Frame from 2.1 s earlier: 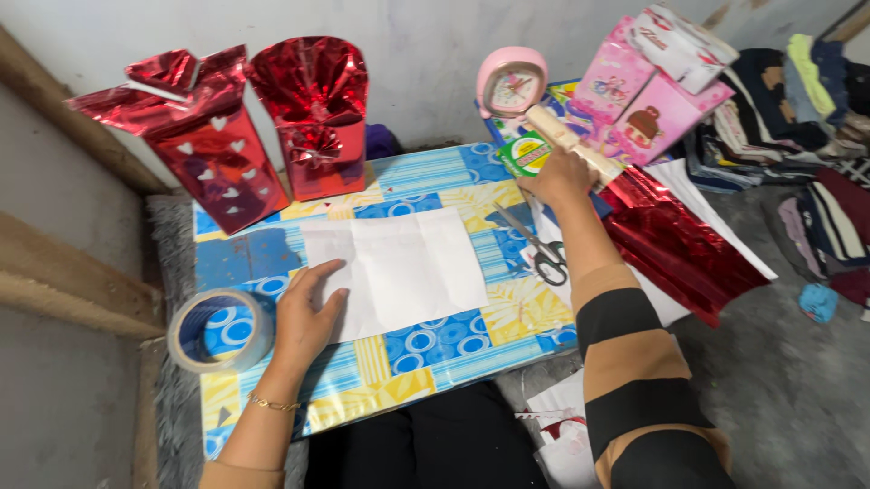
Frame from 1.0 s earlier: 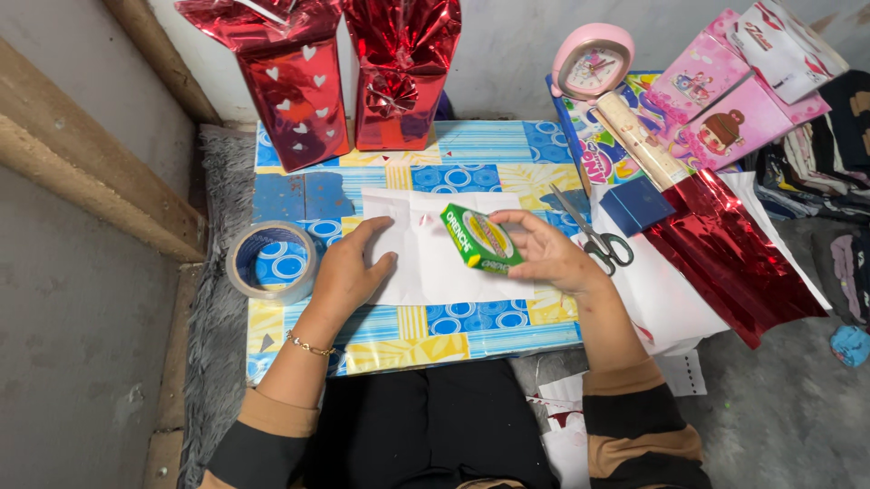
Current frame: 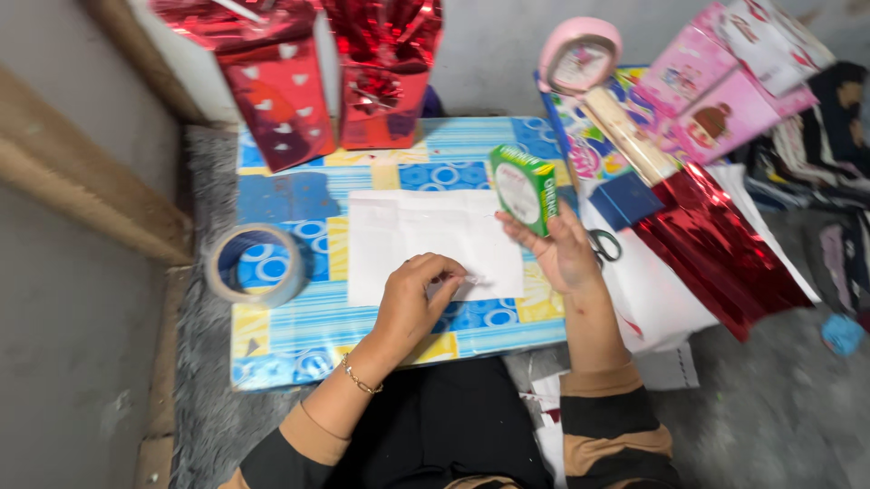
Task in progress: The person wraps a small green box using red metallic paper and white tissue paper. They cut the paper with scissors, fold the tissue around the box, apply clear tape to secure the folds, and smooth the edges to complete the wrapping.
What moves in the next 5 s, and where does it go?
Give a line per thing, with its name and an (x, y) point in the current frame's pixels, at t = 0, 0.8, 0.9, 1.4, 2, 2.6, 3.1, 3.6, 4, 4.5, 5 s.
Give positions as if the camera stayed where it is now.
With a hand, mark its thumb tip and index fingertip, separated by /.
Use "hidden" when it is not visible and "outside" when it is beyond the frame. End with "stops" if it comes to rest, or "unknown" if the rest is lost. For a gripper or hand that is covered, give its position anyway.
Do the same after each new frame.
small green Orenchi box: (523, 190) (667, 260) (665, 262) (609, 255) (453, 249) (442, 255) (450, 246) (433, 247) stops
left hand: (460, 280)/(460, 272) (567, 319)/(569, 316) (562, 327)/(565, 320) (533, 339)/(546, 324) (421, 270)/(409, 241) (388, 261)/(384, 221) (367, 249)/(361, 211) (372, 248)/(362, 207) (375, 240)/(371, 209) (387, 259)/(367, 207) (395, 267)/(396, 223)
right hand: (558, 219)/(532, 183) (694, 307)/(660, 249) (689, 308)/(656, 251) (636, 299)/(616, 246) (450, 284)/(479, 245) (459, 306)/(451, 232) (456, 286)/(454, 220) (439, 288)/(442, 237) (438, 289)/(438, 243) (441, 293)/(440, 247) (439, 290)/(435, 241)

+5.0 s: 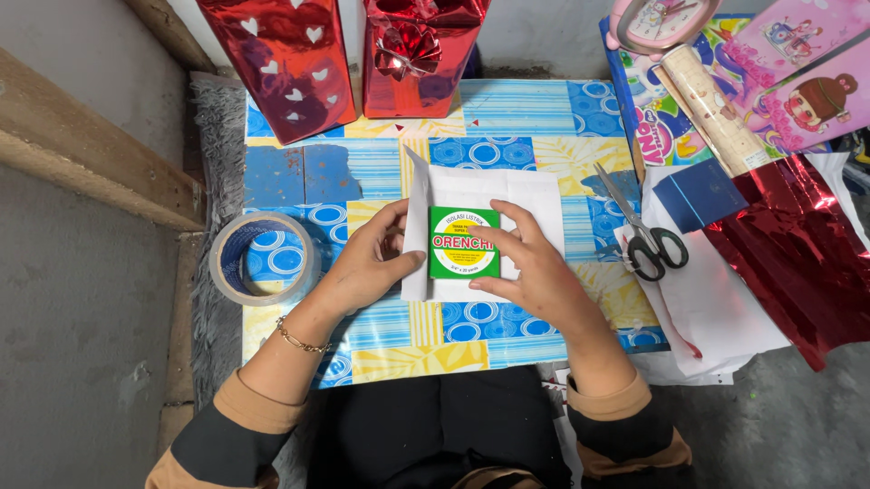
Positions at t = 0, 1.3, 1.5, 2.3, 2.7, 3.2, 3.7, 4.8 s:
small green Orenchi box: (465, 243) (472, 243) (476, 242) (492, 242) (492, 242) (492, 242) (476, 242) (473, 247)
small red metallic wrapping sheet with white backing: (480, 232) (496, 234) (499, 234) (499, 231) (503, 232) (506, 233) (469, 232) (465, 232)
left hand: (423, 260)/(425, 206) (436, 190)/(443, 152) (454, 198)/(456, 158) (474, 241)/(490, 199) (480, 245)/(498, 226) (480, 242)/(474, 183) (402, 221)/(389, 171) (404, 230)/(395, 218)
right hand: (472, 290)/(471, 234) (490, 282)/(482, 225) (492, 271)/(483, 226) (538, 217)/(541, 193) (556, 246)/(579, 208) (559, 245)/(580, 203) (483, 293)/(486, 213) (479, 297)/(479, 225)

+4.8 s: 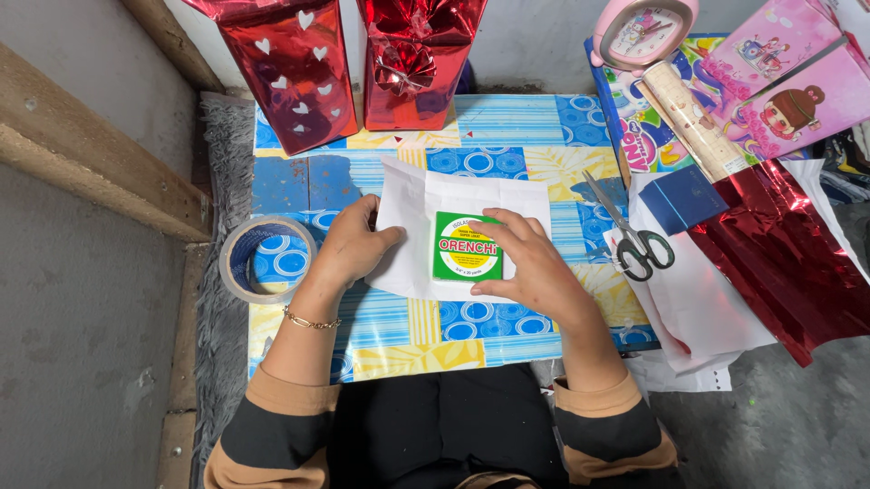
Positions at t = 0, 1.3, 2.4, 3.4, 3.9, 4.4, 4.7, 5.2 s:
small green Orenchi box: (468, 247) (476, 243) (475, 244) (478, 242) (505, 248) (508, 254) stops
small red metallic wrapping sheet with white backing: (461, 235) (488, 233) stops
left hand: (402, 233)/(393, 221) (444, 234)/(445, 228) (429, 267)/(427, 186) (422, 251)/(432, 182) (517, 308)/(486, 223) (523, 317)/(491, 229) (488, 269)/(491, 228) (483, 270)/(464, 206)
right hand: (474, 296)/(473, 226) (478, 290)/(475, 225) (458, 203)/(442, 175) (473, 286)/(466, 224) (499, 271)/(497, 214) (502, 218)/(509, 180) (498, 223)/(513, 185) (500, 217)/(503, 186)

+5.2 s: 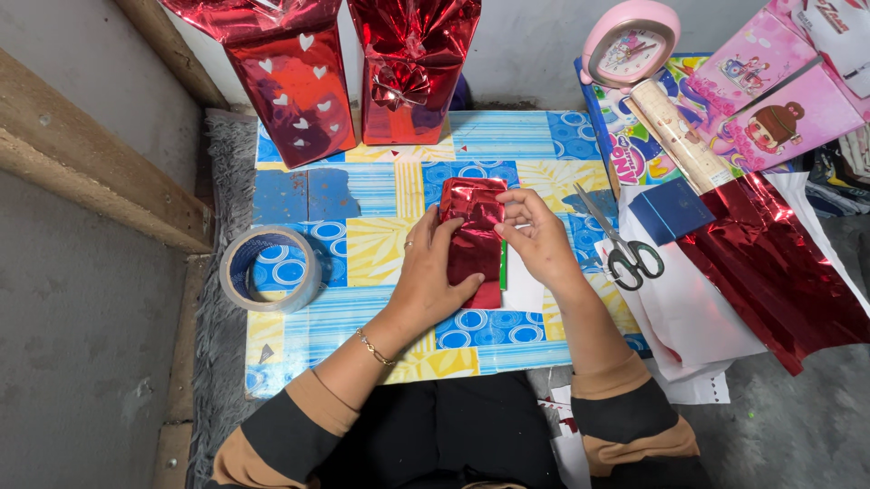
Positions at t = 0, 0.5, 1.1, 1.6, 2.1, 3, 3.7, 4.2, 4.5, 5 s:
small green Orenchi box: (503, 265) (492, 258) (441, 264) (451, 258) (451, 260) (452, 260) (460, 259) stops
small red metallic wrapping sheet with white backing: (483, 243) (472, 245) (446, 245) (449, 243) (465, 247) (471, 253) (481, 251) stops
left hand: (479, 280)/(459, 218) (453, 272)/(424, 216) (382, 211)/(420, 205) (380, 214)/(417, 206) (403, 230)/(423, 220) (413, 262)/(415, 222) (436, 238)/(433, 189) (441, 191)/(437, 166) (446, 201)/(439, 196) (436, 274)/(452, 242)
right hand: (495, 229)/(498, 200) (485, 297)/(476, 220) (467, 302)/(460, 222) (472, 300)/(474, 220) (471, 305)/(450, 248) (471, 303)/(453, 255) (467, 296)/(464, 260) stops

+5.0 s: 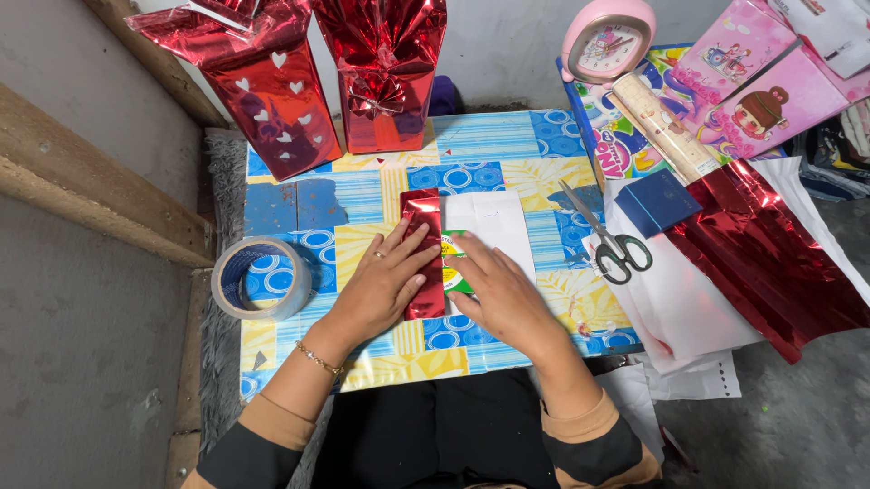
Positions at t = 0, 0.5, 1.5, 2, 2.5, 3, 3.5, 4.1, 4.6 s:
small red metallic wrapping sheet with white backing: (465, 254) (464, 254) (440, 251) (435, 244) (436, 248) (433, 250) (436, 250) (452, 228) (481, 223)
left hand: (424, 279)/(439, 248) (437, 279)/(442, 241) (436, 280)/(438, 242) (431, 278)/(431, 221) (414, 285)/(424, 239) (413, 293)/(417, 245) (419, 290)/(419, 251) (432, 253)/(400, 221) (434, 245)/(440, 218)
right hand: (451, 298)/(451, 261) (480, 286)/(473, 247) (456, 258)/(463, 208) (429, 267)/(439, 219) (414, 303)/(415, 271) (419, 310)/(410, 281) (461, 258)/(473, 238) (471, 254)/(495, 216) (485, 235)/(495, 192)

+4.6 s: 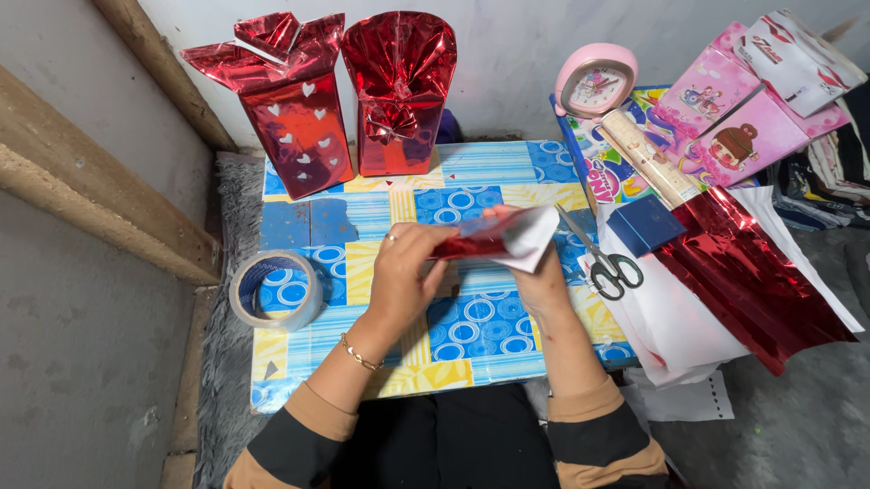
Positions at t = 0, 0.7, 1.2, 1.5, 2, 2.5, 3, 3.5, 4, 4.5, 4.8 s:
small green Orenchi box: hidden hidden hidden hidden hidden hidden hidden hidden (483, 255) (458, 271) (456, 274)
small red metallic wrapping sheet with white backing: (487, 240) (463, 238) (465, 256) (439, 268) (426, 275) (424, 276) (465, 238) (462, 239) (485, 241) (478, 261) (470, 264)
left hand: (443, 260)/(451, 234) (438, 263)/(448, 241) (453, 272)/(467, 244) (440, 280)/(468, 249) (443, 265)/(476, 258) (442, 268)/(476, 259) (454, 258)/(451, 231) (456, 261)/(444, 233) (449, 256)/(445, 236) (414, 240)/(423, 259) (405, 252)/(407, 255)
right hand: (489, 253)/(499, 213) (526, 241)/(522, 219) (499, 296)/(500, 254) (449, 352)/(443, 286) (392, 369)/(398, 294) (394, 372)/(398, 300) (487, 282)/(504, 230) (453, 323)/(509, 222) (504, 289)/(519, 241) (524, 283)/(565, 236) (466, 320)/(463, 238)

